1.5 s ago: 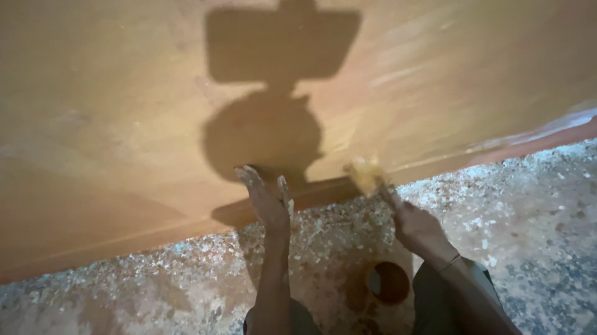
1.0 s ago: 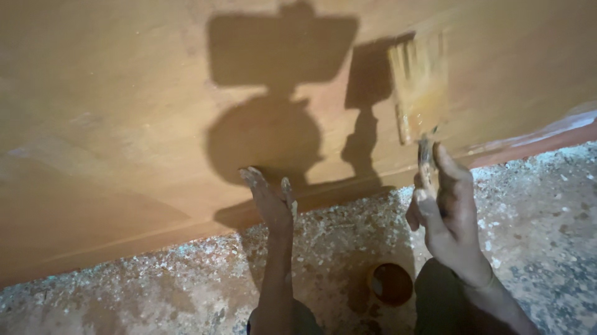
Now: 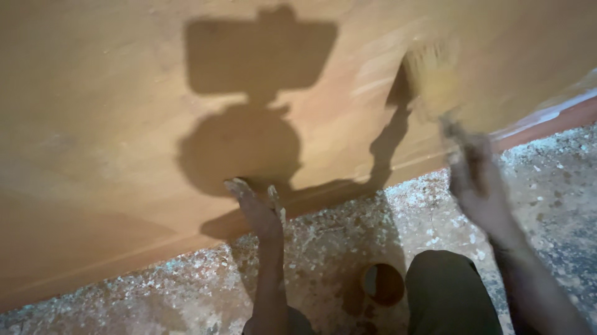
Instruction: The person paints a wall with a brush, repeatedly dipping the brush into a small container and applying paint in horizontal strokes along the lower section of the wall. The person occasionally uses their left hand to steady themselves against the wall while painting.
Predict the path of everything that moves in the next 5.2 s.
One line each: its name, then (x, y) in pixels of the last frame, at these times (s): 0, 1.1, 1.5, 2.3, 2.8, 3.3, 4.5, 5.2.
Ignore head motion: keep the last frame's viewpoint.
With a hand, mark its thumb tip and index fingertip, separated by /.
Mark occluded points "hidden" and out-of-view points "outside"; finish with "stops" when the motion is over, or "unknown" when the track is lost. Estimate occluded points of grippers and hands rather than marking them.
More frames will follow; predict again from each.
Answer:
wide flat paintbrush: (442, 107) (343, 184) (309, 209) (309, 216) (433, 143) (342, 204) (438, 179) (400, 173)
left hand: (271, 186)/(235, 180) (274, 188)/(242, 176) (271, 190)/(235, 178) (276, 187)/(241, 172) (278, 191)/(241, 180) (279, 185)/(236, 180) (275, 186)/(229, 182) (257, 185)/(225, 180)
right hand: (452, 160)/(454, 131) (359, 214)/(357, 190) (325, 233)/(314, 212) (320, 231)/(311, 216) (403, 186)/(418, 168) (350, 225)/(351, 215) (423, 195)/(422, 195) (400, 204)/(406, 191)

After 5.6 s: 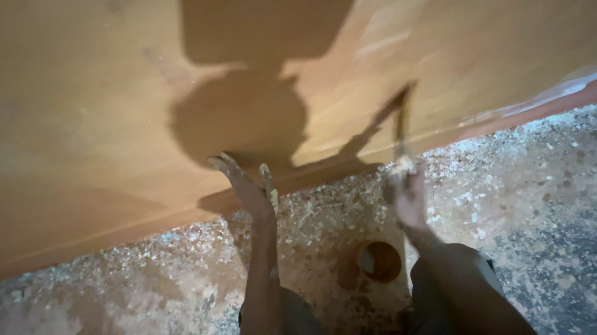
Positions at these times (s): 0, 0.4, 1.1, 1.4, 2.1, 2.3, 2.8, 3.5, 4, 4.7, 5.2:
wide flat paintbrush: (403, 138) (344, 152) (333, 178) (339, 151) (335, 169) (367, 133) (359, 166) (369, 126) (372, 149) (389, 140) (389, 134)
left hand: (261, 163)/(218, 155) (261, 164)/(219, 152) (278, 169)/(243, 156) (296, 174)/(272, 152) (289, 170)/(271, 147) (290, 170)/(270, 147) (289, 170)/(262, 149) (285, 173)/(262, 150) (285, 173)/(256, 153) (289, 172)/(261, 152) (298, 171)/(274, 149)
right hand: (392, 176)/(405, 159) (357, 195)/(358, 178) (348, 203)/(344, 187) (360, 194)/(360, 167) (354, 194)/(345, 176) (380, 184)/(384, 155) (377, 187)/(376, 168) (380, 165)/(389, 153) (389, 170)/(385, 156) (399, 172)/(403, 147) (406, 177)/(412, 151)

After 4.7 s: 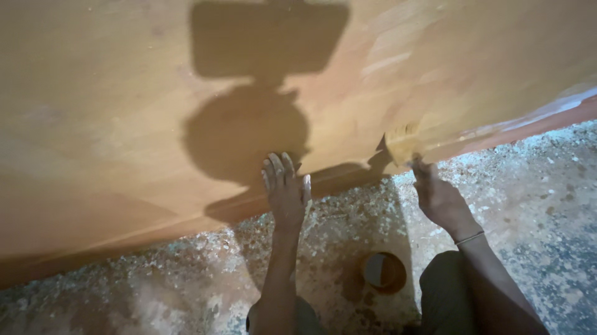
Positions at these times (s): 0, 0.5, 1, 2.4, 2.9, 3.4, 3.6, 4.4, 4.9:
wide flat paintbrush: (408, 154) (412, 148) (378, 192) (362, 181) (427, 140) (403, 154) (453, 130) (517, 119) (429, 142)
left hand: (307, 175)/(282, 154) (316, 176)/(295, 152) (316, 178)/(295, 155) (313, 176)/(292, 152) (312, 173)/(288, 151) (311, 172)/(283, 151) (311, 170)/(282, 149) stops
right hand: (416, 186)/(422, 161) (425, 191)/(433, 166) (387, 208)/(385, 186) (382, 211)/(375, 196) (420, 181)/(428, 158) (414, 183)/(420, 165) (452, 167)/(464, 151) (485, 157)/(500, 145) (439, 173)/(444, 155)

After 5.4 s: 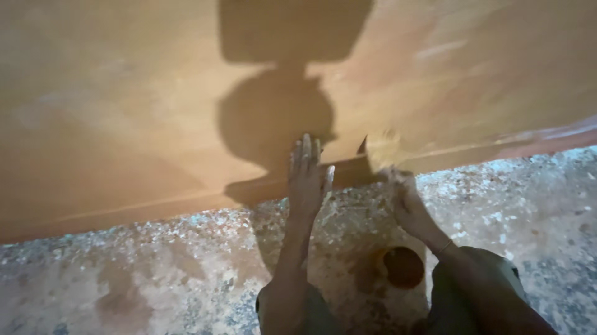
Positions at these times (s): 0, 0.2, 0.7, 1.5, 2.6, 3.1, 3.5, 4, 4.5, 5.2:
wide flat paintbrush: (387, 161) (354, 199) (366, 119) (413, 84) (377, 209) (411, 256) (393, 257) (393, 256) (407, 286) hidden
left hand: (331, 167)/(314, 140) (324, 165)/(306, 141) (320, 164)/(308, 143) (303, 162)/(282, 139) (331, 167)/(310, 141) (395, 227)/(401, 202) (388, 230)/(391, 213) (383, 220)/(386, 199) (388, 225)/(390, 203) unknown
right hand: (397, 199)/(393, 178) (372, 222)/(366, 207) (380, 180)/(380, 149) (422, 161)/(428, 132) (400, 249)/(398, 220) (436, 278)/(421, 260) (406, 268)/(409, 270) (402, 265)/(409, 264) (417, 287)/(422, 282) unknown

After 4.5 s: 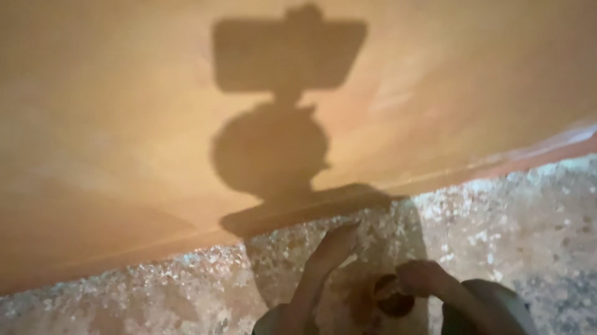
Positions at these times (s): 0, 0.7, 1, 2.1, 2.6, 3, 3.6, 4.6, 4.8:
wide flat paintbrush: (394, 290) hidden hidden hidden (279, 91) hidden hidden hidden (354, 121)

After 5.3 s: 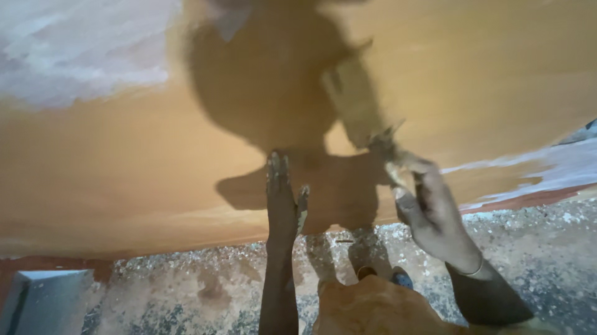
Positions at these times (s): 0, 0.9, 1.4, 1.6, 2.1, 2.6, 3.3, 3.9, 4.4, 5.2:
wide flat paintbrush: (366, 126) (422, 121) (381, 217) (382, 176) (379, 174) (422, 118) (423, 173) (439, 179) (565, 73) (499, 112)
left hand: (306, 184)/(282, 157) (334, 186)/(311, 157) (340, 185)/(316, 156) (342, 184)/(319, 155) (352, 179)/(331, 148) (354, 173)/(330, 142) stops
right hand: (395, 199)/(391, 166) (440, 188)/(442, 155) (387, 235)/(386, 217) (398, 207)/(396, 185) (392, 198)/(394, 181) (443, 175)/(441, 153) (435, 202)/(434, 191) (449, 202)/(445, 188) (567, 148)/(576, 119) (520, 154)/(518, 133)

